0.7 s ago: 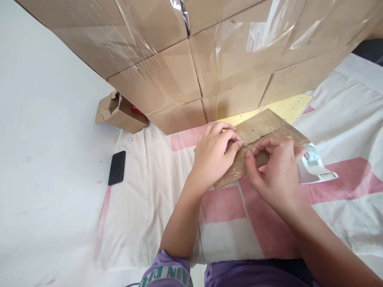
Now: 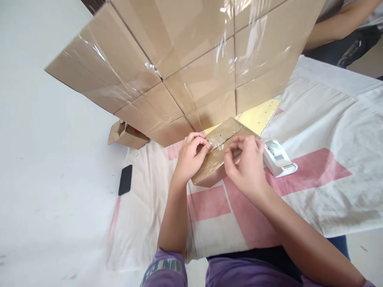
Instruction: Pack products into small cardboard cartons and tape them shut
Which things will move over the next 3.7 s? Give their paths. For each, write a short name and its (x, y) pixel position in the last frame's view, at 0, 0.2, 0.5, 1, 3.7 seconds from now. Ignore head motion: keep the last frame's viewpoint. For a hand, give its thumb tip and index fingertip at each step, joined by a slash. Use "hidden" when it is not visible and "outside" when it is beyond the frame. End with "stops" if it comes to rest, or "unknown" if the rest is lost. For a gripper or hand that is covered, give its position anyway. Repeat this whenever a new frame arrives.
small brown cardboard carton: (223, 151) (216, 152) (214, 151) (212, 152) (126, 127)
left hand: (208, 144)/(208, 148) (207, 143)/(205, 148) (216, 140)/(208, 148) (221, 149)/(209, 142) (131, 141)/(115, 147)
right hand: (230, 150)/(231, 144) (240, 140)/(246, 125) (242, 140)/(245, 130) (243, 140)/(246, 131) (130, 141)/(124, 133)

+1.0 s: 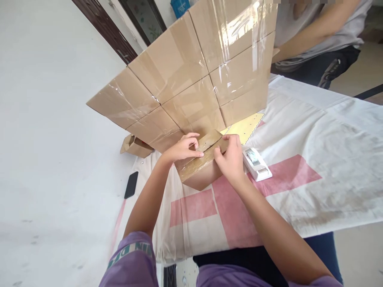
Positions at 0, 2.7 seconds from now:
small brown cardboard carton: (202, 159) (128, 143)
left hand: (203, 155)/(195, 150) (139, 151)/(126, 156)
right hand: (220, 148)/(222, 140) (138, 151)/(134, 144)

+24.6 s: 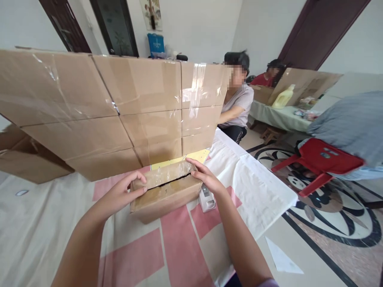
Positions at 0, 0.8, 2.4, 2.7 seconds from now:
right hand: (191, 172)/(185, 159) (210, 187)/(208, 182) (198, 196)/(202, 196) unknown

